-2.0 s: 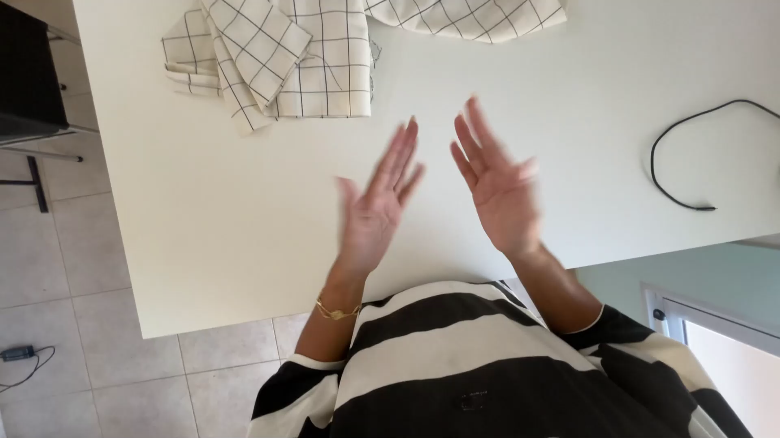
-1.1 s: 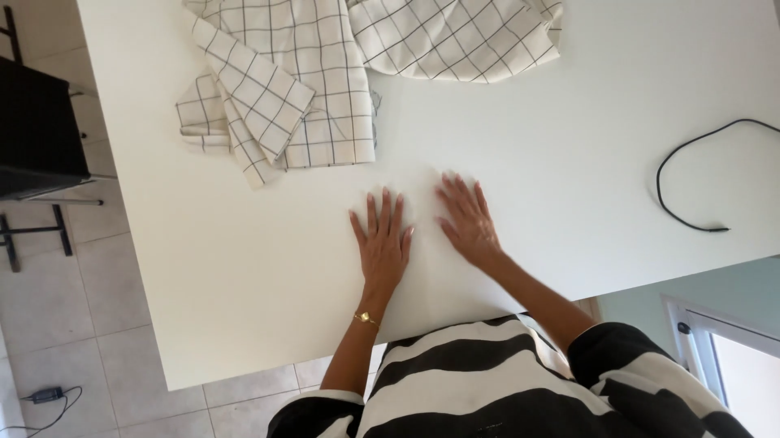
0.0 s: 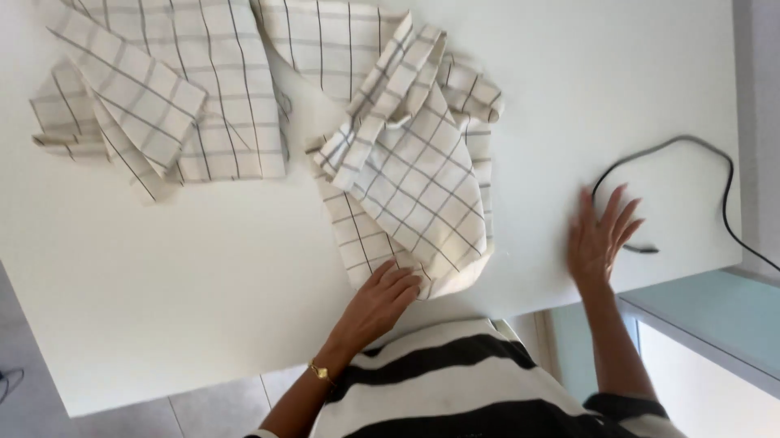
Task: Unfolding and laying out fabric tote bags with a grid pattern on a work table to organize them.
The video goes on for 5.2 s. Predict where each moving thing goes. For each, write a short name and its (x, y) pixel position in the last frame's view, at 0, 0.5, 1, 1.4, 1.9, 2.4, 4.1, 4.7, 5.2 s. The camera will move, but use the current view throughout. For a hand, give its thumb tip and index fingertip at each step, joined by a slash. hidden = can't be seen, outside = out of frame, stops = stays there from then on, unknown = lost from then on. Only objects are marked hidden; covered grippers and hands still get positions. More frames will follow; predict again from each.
cream grid-pattern tote bag: (408, 170) (387, 218) (344, 258) (294, 280) (250, 329) (122, 409) (158, 311) stops
cream grid-pattern tote bag: (183, 91) (183, 91) (183, 91) (183, 91) (183, 91) (183, 91) outside (460, 140) (460, 140)
left hand: (407, 291)/(415, 290) (322, 220)/(295, 197) (211, 300)/(211, 298) (118, 338)/(120, 341) outside outside outside (393, 232)/(394, 207) (366, 135)/(350, 99)
right hand: (576, 218)/(590, 186) (485, 163)/(480, 145) (386, 185)/(378, 167) (472, 143)/(480, 137) (493, 271)/(476, 269) (100, 374)/(85, 378) unknown

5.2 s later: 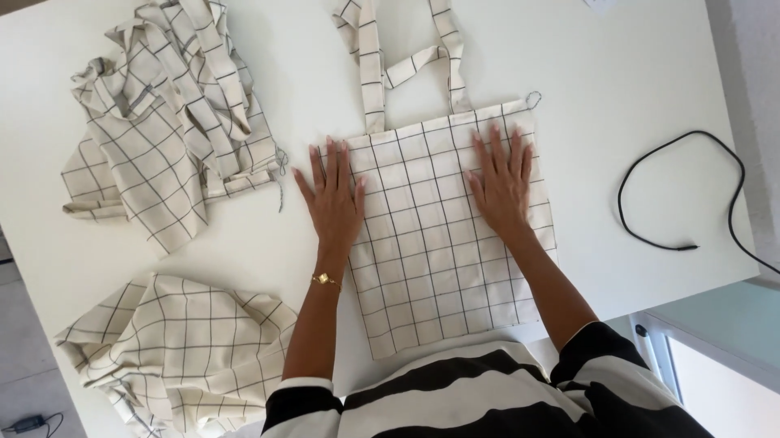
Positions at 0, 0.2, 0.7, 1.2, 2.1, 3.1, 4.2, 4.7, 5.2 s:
cream grid-pattern tote bag with dark stitched hem: (171, 134) (171, 134) (171, 134) (142, 127) outside (218, 429) (164, 371) (314, 253) (313, 258)
left hand: (363, 176)/(346, 145) (369, 173)/(349, 141) (293, 132)/(276, 105) (128, 123)/(132, 136) outside (152, 417)/(115, 356) outside (268, 330)/(254, 326) (255, 335)/(227, 320)
right hand: (465, 172)/(473, 135) (468, 167)/(476, 130) (480, 109)/(482, 75) (261, 191)/(250, 136) outside (245, 341)/(240, 328) (636, 186)/(573, 200) (414, 292)/(413, 286) (363, 354)/(350, 355)

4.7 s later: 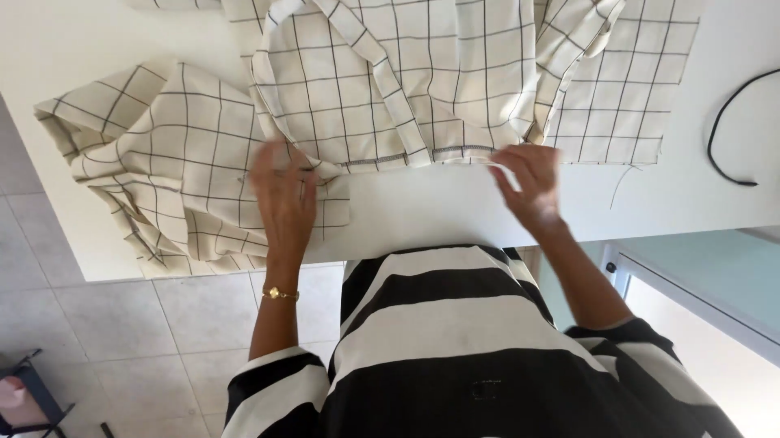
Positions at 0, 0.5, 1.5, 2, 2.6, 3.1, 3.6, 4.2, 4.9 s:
cream grid-pattern tote bag with dark stitched hem: (408, 79) (403, 88) (396, 77) (390, 86) (394, 43) outside (473, 94) (461, 176) (456, 167)
left hand: (319, 169)/(306, 158) (296, 174)/(276, 142) (324, 171)/(307, 151) (337, 229)/(340, 242) (269, 132)/(287, 125) unknown
right hand: (489, 166)/(492, 158) (419, 219)/(407, 217) (433, 179)/(429, 163) (441, 246)/(426, 242) (542, 101)/(528, 100) outside outside (428, 155)/(413, 126) outside

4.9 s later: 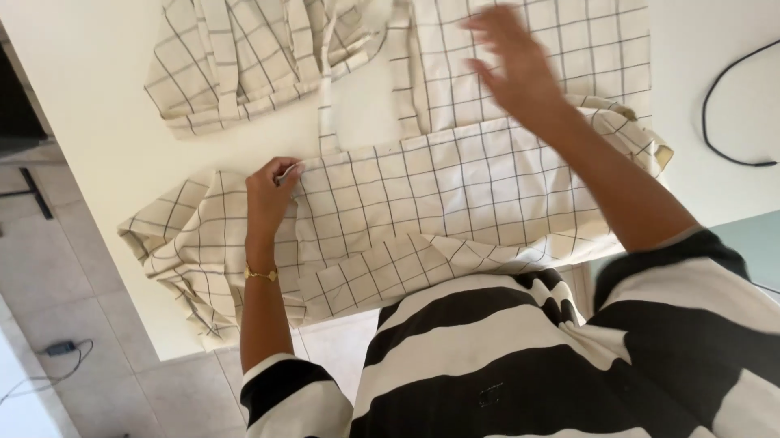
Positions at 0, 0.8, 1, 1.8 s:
left hand: (300, 168)/(302, 167) (286, 169)/(290, 166) (261, 168)/(266, 162) (258, 173)/(261, 168)
right hand: (470, 62)/(463, 29) (633, 143)/(642, 139) (700, 143)/(706, 134) unknown

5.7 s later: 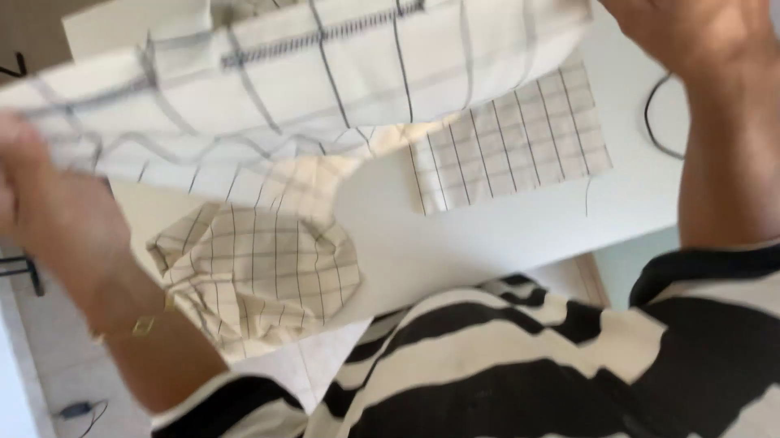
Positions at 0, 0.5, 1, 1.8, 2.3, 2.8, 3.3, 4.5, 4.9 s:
cream grid-pattern tote bag with dark stitched hem: (305, 97) (444, 102) (509, 97) (494, 97) (510, 118) (507, 138) (511, 124) (502, 140) (503, 135)
left hand: (6, 127)/(2, 108) (152, 107)/(138, 92) outside (435, 162)/(419, 156) (426, 155)/(416, 154) (461, 52)/(431, 66) (472, 51)/(456, 20) unknown

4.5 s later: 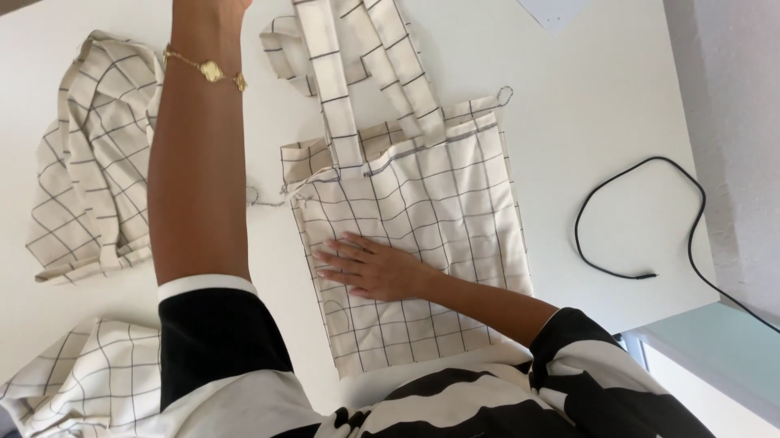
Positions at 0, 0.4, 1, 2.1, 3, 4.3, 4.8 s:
right hand: (347, 294)/(317, 271) (390, 218)/(385, 228) (472, 125)/(488, 114) (456, 122)/(479, 118) (463, 110)/(481, 118) (423, 152)/(422, 144) (426, 154)/(422, 145)

